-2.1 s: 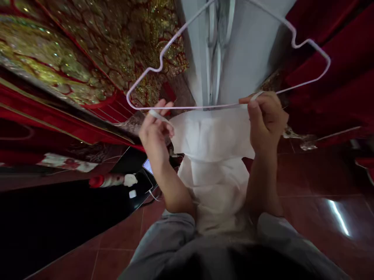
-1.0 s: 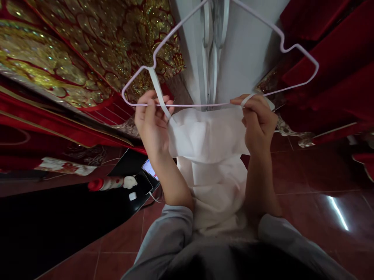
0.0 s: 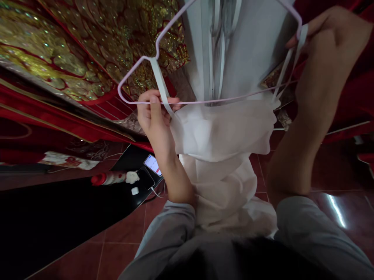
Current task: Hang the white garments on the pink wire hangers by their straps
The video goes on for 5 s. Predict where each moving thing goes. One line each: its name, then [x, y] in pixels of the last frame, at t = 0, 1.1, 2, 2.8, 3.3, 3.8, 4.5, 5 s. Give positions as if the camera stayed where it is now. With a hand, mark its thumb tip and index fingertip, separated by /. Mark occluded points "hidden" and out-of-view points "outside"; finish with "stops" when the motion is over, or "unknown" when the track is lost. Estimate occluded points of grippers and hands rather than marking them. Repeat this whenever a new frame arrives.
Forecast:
pink wire hanger: [222, 53] [224, 52] [228, 52] [227, 51] [231, 52] [240, 52] [241, 51] [233, 51]
left hand: [152, 92]/[159, 98] [171, 102]/[180, 110] [178, 99]/[189, 106] [171, 94]/[180, 103] [182, 98]/[187, 103] [129, 95]/[148, 86] [166, 73]/[166, 75] [154, 96]/[160, 103]

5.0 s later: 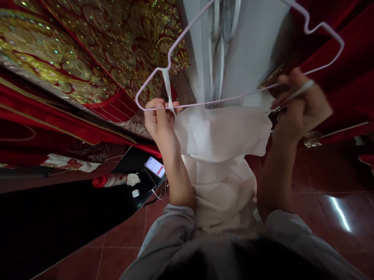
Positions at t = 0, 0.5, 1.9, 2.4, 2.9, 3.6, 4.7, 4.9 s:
pink wire hanger: [235, 54] [234, 53] [231, 58] [227, 58] [228, 58] [233, 55] [238, 56] [234, 59]
left hand: [158, 97]/[163, 104] [153, 97]/[157, 105] [103, 91]/[105, 86] [176, 101]/[185, 110] [178, 100]/[186, 112] [180, 99]/[185, 111] [161, 88]/[166, 84] [160, 80]/[163, 84]
right hand: [293, 95]/[294, 73] [310, 68]/[325, 34] [229, 120]/[226, 103] [247, 117]/[253, 96] [269, 94]/[270, 94] [322, 94]/[347, 63] [244, 111]/[237, 118] [243, 111]/[235, 117]

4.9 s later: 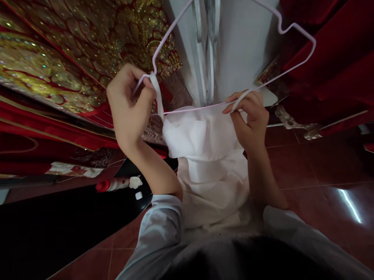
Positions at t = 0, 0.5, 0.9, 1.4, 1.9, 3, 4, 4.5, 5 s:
pink wire hanger: [219, 58] [216, 59] [208, 56] [213, 55] [208, 59] [205, 58] [213, 56] [215, 57] [205, 60]
white strappy dress: [209, 165] [213, 164] [217, 160] [219, 160] [216, 161] [211, 163] [218, 160] [213, 163] [211, 165]
left hand: [150, 84]/[152, 89] [151, 98]/[152, 98] [157, 96]/[159, 100] [160, 100]/[156, 101] [158, 101]/[162, 106] [152, 102]/[161, 107] [157, 103]/[168, 109] [128, 119]/[128, 113] [140, 75]/[138, 67]

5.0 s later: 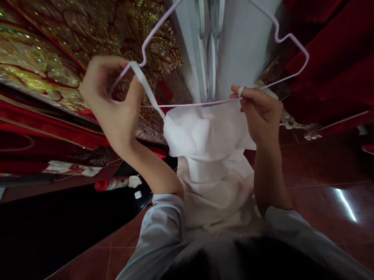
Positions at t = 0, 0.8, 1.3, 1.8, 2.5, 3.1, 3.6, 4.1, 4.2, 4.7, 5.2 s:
pink wire hanger: [209, 58] [203, 55] [214, 55] [217, 56] [217, 56] [218, 57] [220, 55] [220, 53] [222, 53] stops
white strappy dress: [213, 165] [214, 160] [218, 159] [219, 158] [214, 165] [212, 162] [218, 161] [222, 159] [222, 159] [217, 161] [214, 162]
left hand: [142, 71]/[140, 64] [148, 87]/[147, 93] [159, 89]/[151, 97] [160, 90]/[156, 98] [94, 108]/[134, 86] [156, 105]/[163, 106] [171, 102]/[168, 108] [166, 103]/[162, 105] [167, 101]/[163, 104] [136, 117]/[122, 107] [129, 107]/[138, 91]

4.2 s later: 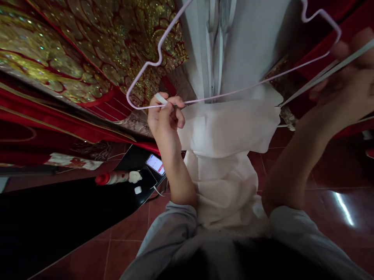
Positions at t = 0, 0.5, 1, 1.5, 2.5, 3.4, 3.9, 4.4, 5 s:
pink wire hanger: [230, 48] [231, 49] [233, 49] [229, 50] [219, 51] [219, 52] [221, 53] [224, 50] [231, 50]
white strappy dress: [224, 159] [219, 160] [217, 161] [217, 162] [216, 162] [220, 161] [219, 163] [214, 162] [219, 161]
left hand: [171, 97]/[166, 100] [137, 113]/[123, 102] [131, 102]/[141, 85] [124, 100]/[127, 93] [146, 97]/[147, 95] [151, 96]/[154, 101] [160, 105]/[171, 113] [67, 98]/[98, 68] [169, 100]/[176, 105]
right hand: [355, 60]/[355, 36] [267, 84]/[261, 70] [268, 84]/[264, 69] [259, 90]/[256, 75] [241, 95]/[243, 87] unknown

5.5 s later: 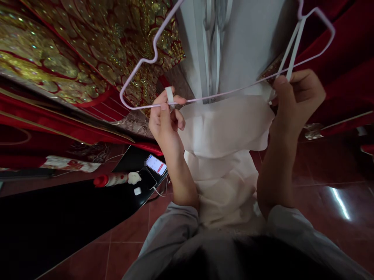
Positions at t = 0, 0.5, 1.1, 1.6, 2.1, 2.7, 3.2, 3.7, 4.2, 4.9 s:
pink wire hanger: [226, 47] [222, 45] [231, 47] [230, 48] [233, 48] [228, 50] [231, 47] [237, 49] [227, 52] [225, 52]
left hand: [163, 97]/[174, 91] [159, 95]/[171, 90] [155, 106]/[134, 91] [146, 97]/[128, 70] [137, 64]/[138, 64] [149, 92]/[158, 98] [150, 91]/[157, 96] [155, 93]/[161, 98] [172, 105]/[178, 115] [159, 98]/[166, 96]
right hand: [278, 79]/[277, 88] [299, 7]/outside [236, 104]/[236, 93] [233, 108]/[235, 96] [233, 109]/[235, 96] [303, 80]/[312, 71] [298, 41]/[308, 15] [255, 83]/[256, 60] [214, 117]/[221, 99] [215, 116]/[222, 98]

